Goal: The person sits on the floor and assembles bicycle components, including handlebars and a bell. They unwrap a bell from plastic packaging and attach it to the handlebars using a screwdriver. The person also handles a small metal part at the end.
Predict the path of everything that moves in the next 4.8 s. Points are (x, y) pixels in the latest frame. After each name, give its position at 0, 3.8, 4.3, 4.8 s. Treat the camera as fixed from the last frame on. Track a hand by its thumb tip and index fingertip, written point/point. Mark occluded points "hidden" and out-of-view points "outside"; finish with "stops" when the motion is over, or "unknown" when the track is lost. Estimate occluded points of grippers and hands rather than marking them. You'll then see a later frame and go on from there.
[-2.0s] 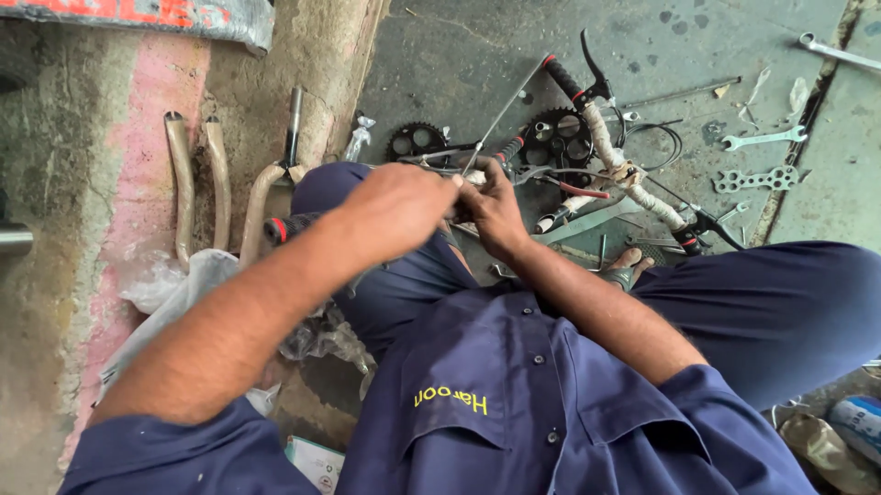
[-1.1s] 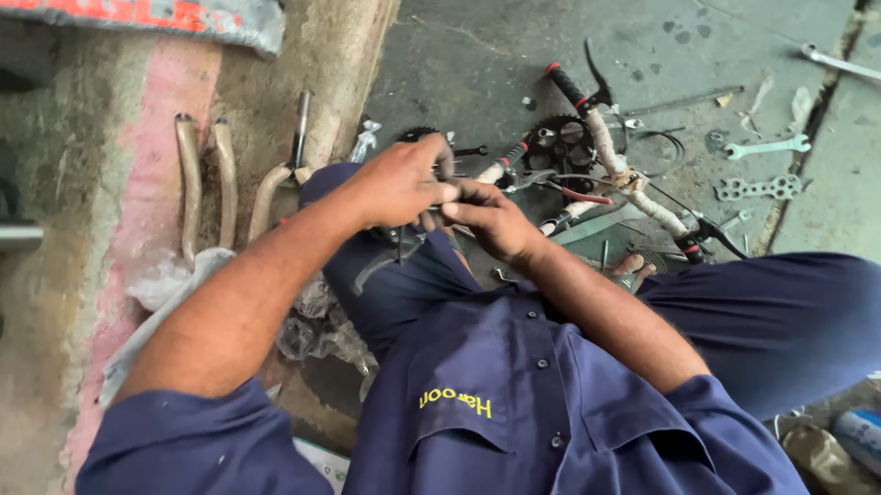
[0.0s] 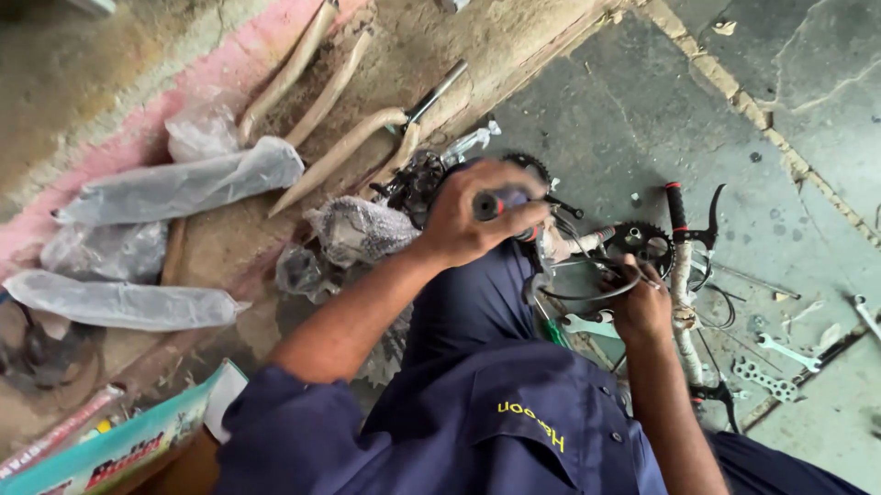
paper-wrapped handlebar with grips and brake levers: (567, 245) (548, 94) stops
black plastic mudguard: (182, 188) (181, 154) (198, 158) (404, 69)
white plastic sleeve: (182, 188) (181, 154) (198, 158) (412, 56)
left hand: (543, 213)/(543, 195) (257, 146)/(229, 111) (254, 122)/(238, 100) (417, 87)/(408, 14)

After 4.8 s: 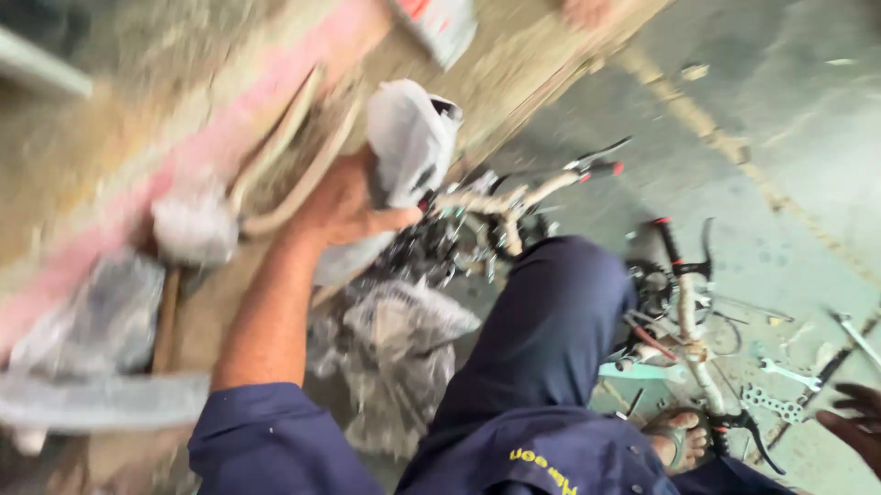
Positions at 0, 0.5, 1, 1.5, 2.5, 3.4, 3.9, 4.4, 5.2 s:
black plastic mudguard: (392, 186) (867, 131) (722, 253) (747, 329) (768, 343) (750, 356) (780, 373) outside outside
white plastic sleeve: (399, 172) (867, 131) (722, 253) (732, 309) (708, 333) (771, 325) (768, 324) (744, 300) (743, 258)
left hand: (415, 222)/(394, 143) (877, 113)/outside (688, 188)/(622, 155) (778, 367)/(765, 343) (700, 227)/(698, 236) (741, 353)/(744, 317) (760, 336)/(756, 321) (714, 261)/(683, 251) (658, 189)/(649, 200)
right hand: (817, 413)/(839, 384) (805, 385)/outside (792, 385)/(802, 352) (796, 366)/(749, 342) outside/(864, 362) (847, 371)/(834, 349) (804, 386)/(832, 360) outside outside

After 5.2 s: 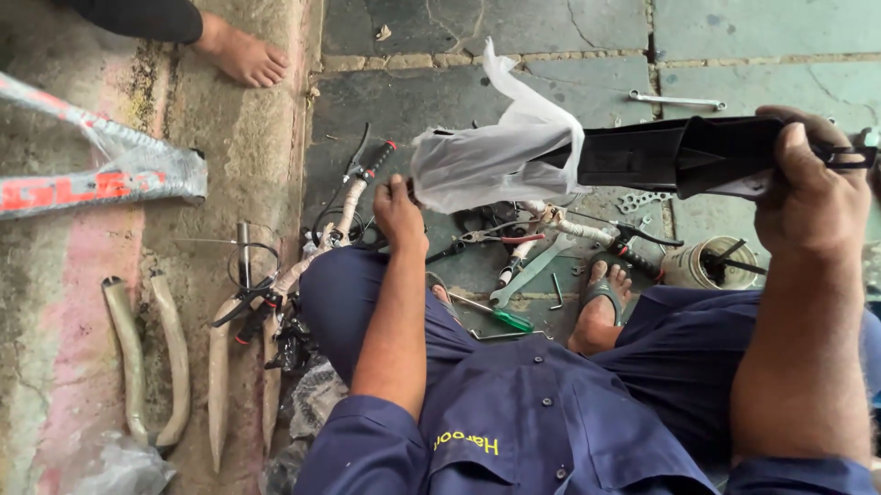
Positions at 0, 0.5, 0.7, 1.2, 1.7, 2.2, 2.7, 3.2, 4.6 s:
black plastic mudguard: (633, 155) (638, 160) (607, 178) (590, 193) (567, 209) (643, 176) (673, 176) (521, 191) (288, 285)
white plastic sleeve: (496, 158) (503, 147) (488, 166) (477, 206) (491, 190) (484, 183) (440, 182) (341, 173) outside
left hand: (396, 175)/(407, 182) (484, 198)/(441, 170) (521, 210)/(482, 186) (411, 184)/(407, 184) (494, 205)/(486, 199) (428, 165)/(393, 165) (366, 187)/(369, 185) (282, 171)/(281, 161) (435, 259)/(397, 231)
right hand: (793, 136)/(768, 121) (774, 144)/(749, 132) (716, 157)/(698, 140) (652, 173)/(651, 155) (626, 191)/(624, 168) (775, 146)/(753, 128) (869, 139)/(827, 137) (627, 153)/(629, 155) (484, 220)/(474, 206)

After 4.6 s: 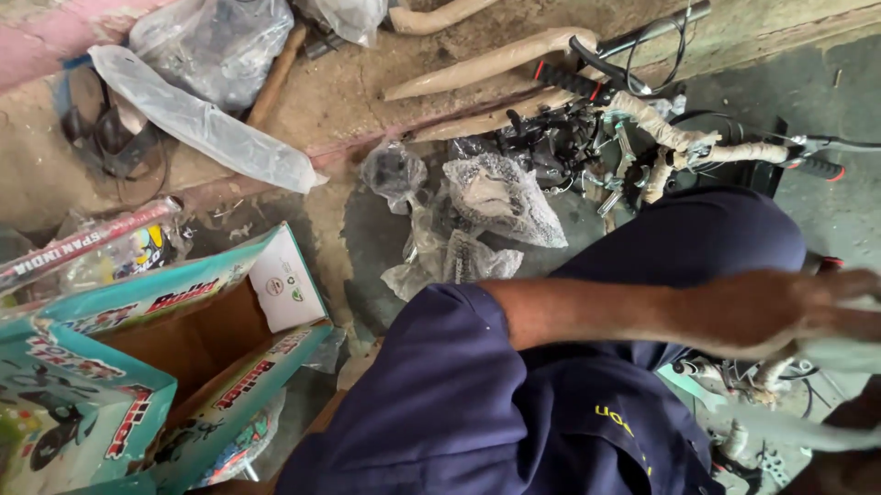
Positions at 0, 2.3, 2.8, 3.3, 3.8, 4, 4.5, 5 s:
white plastic sleeve: (833, 378) outside stops
black plastic mudguard: (207, 127) (207, 127) (207, 127) (277, 93) hidden hidden hidden outside
white plastic sleeve: (207, 127) (207, 127) (207, 127) (277, 93) (449, 113) (524, 122) (728, 146) outside
left hand: (825, 353)/outside (494, 176)/(477, 141) (498, 141)/(483, 125) (616, 44)/outside outside outside (675, 265)/(737, 253) (809, 468)/outside

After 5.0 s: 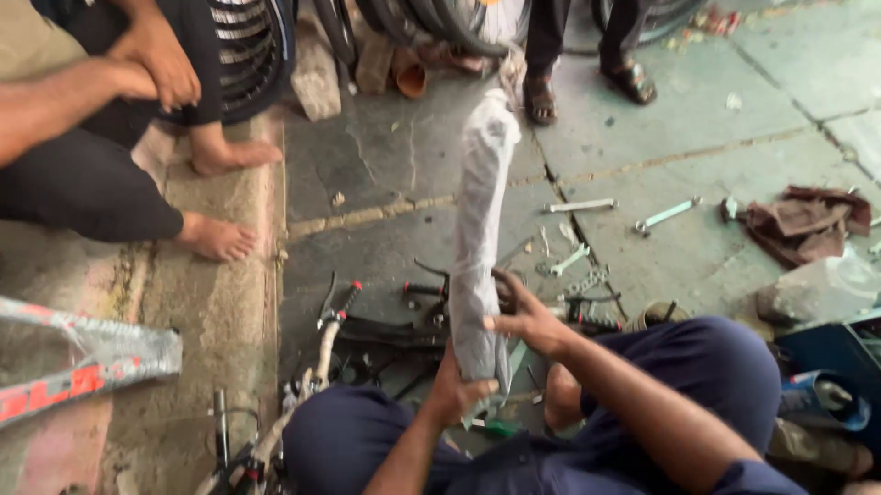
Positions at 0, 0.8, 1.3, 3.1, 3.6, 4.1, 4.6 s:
black plastic mudguard: (479, 247) (500, 272) (445, 326) (573, 233) (190, 368) (310, 365) (370, 379)
white plastic sleeve: (479, 247) (500, 272) (445, 326) (594, 252) (189, 378) (298, 361) (325, 382)
left hand: (490, 384)/(473, 329) (458, 350)/(455, 314) (498, 366)/(477, 330) unknown
right hand: (489, 320)/(488, 269) (503, 340)/(508, 309) (491, 365)/(509, 283) (505, 366)/(499, 346) (507, 368)/(507, 330) (458, 341)/(455, 317) (491, 353)/(480, 344)

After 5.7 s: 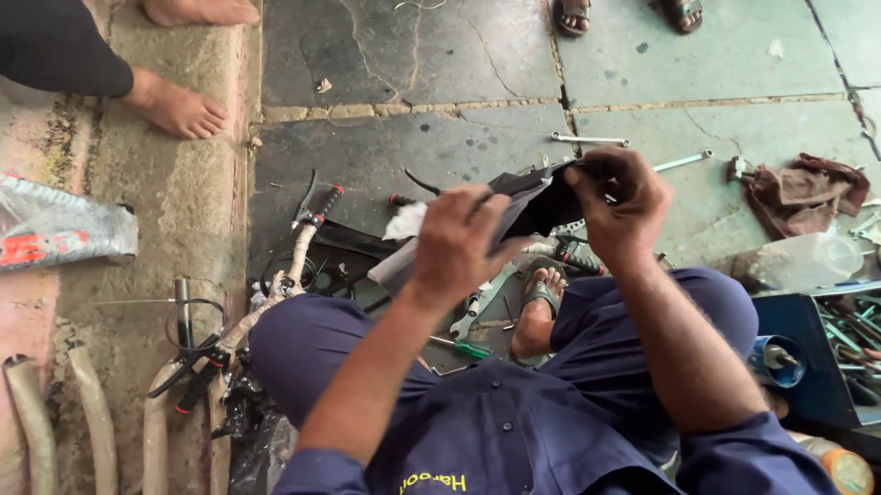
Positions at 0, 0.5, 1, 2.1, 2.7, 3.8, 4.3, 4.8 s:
black plastic mudguard: (530, 206) (531, 204) (592, 165) (565, 189) (554, 205) hidden hidden (557, 204)
white plastic sleeve: (413, 247) (487, 257) (462, 208) (362, 212) (325, 219) (257, 310) outside hidden
left hand: (524, 233)/(498, 196) (475, 191)/(465, 194) (426, 226)/(401, 200) (294, 209)/(281, 207) (295, 188)/(295, 172) (221, 369)/(199, 361) outside unknown
right hand: (573, 169)/(592, 157) (571, 169)/(589, 158) (702, 127)/(725, 125) (663, 152)/(683, 145) (641, 171)/(661, 157) unknown

